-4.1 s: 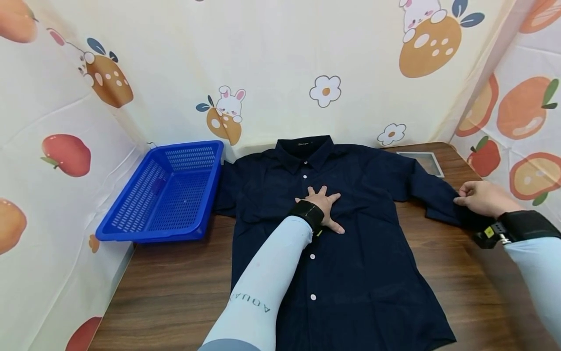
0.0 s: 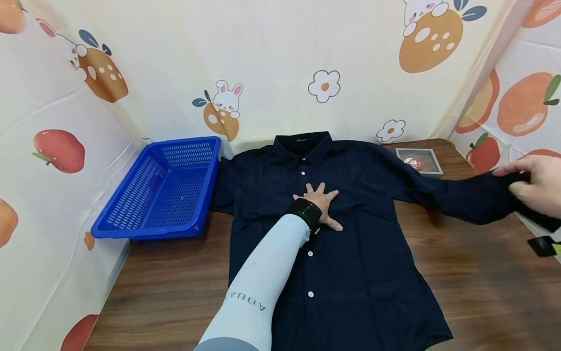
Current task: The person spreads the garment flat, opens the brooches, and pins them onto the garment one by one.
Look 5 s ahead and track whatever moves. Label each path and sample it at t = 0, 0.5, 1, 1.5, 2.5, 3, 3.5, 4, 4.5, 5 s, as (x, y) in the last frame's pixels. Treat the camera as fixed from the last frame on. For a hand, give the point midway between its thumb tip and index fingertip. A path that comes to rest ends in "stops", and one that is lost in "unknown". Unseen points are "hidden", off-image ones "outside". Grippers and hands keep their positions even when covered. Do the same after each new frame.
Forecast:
right hand: (507, 179) (434, 234) (471, 219) (463, 218) (439, 190) (435, 197) (467, 193) unknown

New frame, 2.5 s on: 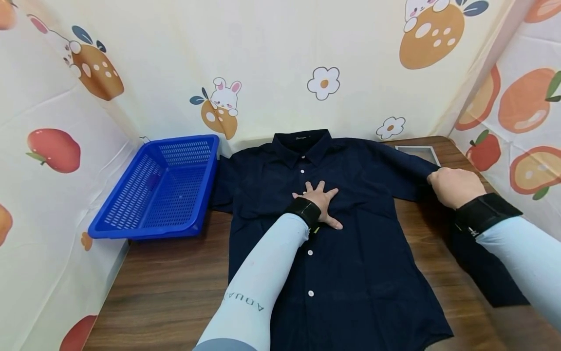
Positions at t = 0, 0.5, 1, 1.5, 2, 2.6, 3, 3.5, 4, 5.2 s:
right hand: (440, 188) (436, 195) (467, 191) unknown

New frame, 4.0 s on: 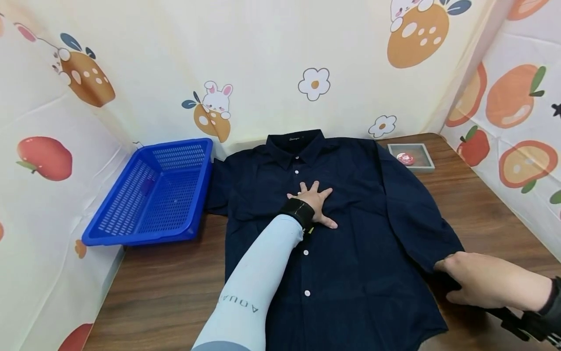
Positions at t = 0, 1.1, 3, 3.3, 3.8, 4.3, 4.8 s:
right hand: (445, 287) (436, 191) (453, 191) (427, 176) (365, 191) (321, 203) (315, 192)

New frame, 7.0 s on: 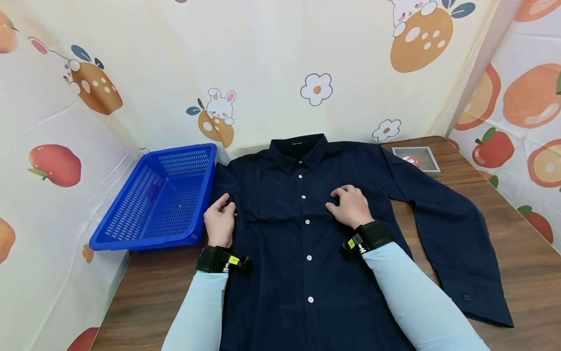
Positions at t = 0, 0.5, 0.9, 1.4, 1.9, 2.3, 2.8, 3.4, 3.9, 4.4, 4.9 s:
left hand: (229, 198) (225, 195) (222, 192) (237, 192) (238, 194) (229, 190) (216, 186) (192, 193) (220, 199) (237, 212) (235, 211)

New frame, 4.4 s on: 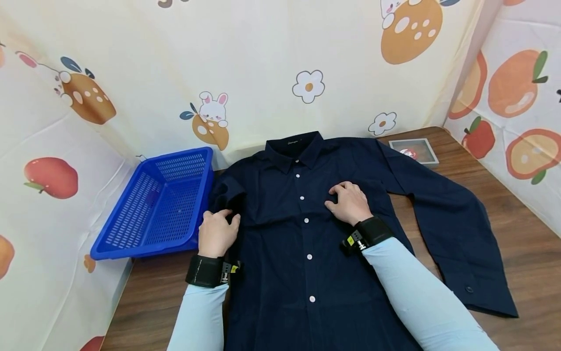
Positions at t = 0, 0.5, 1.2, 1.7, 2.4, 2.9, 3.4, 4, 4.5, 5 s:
left hand: (234, 214) (232, 213) (232, 200) (237, 194) (212, 171) (189, 158) (192, 154) (171, 149) (136, 147) (162, 140)

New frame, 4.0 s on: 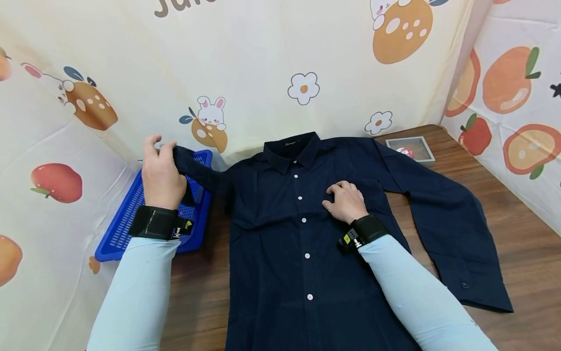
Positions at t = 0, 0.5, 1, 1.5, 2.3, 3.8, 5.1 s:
left hand: (169, 152) (135, 151) (160, 144) (202, 161) (169, 146) (153, 183) (139, 175)

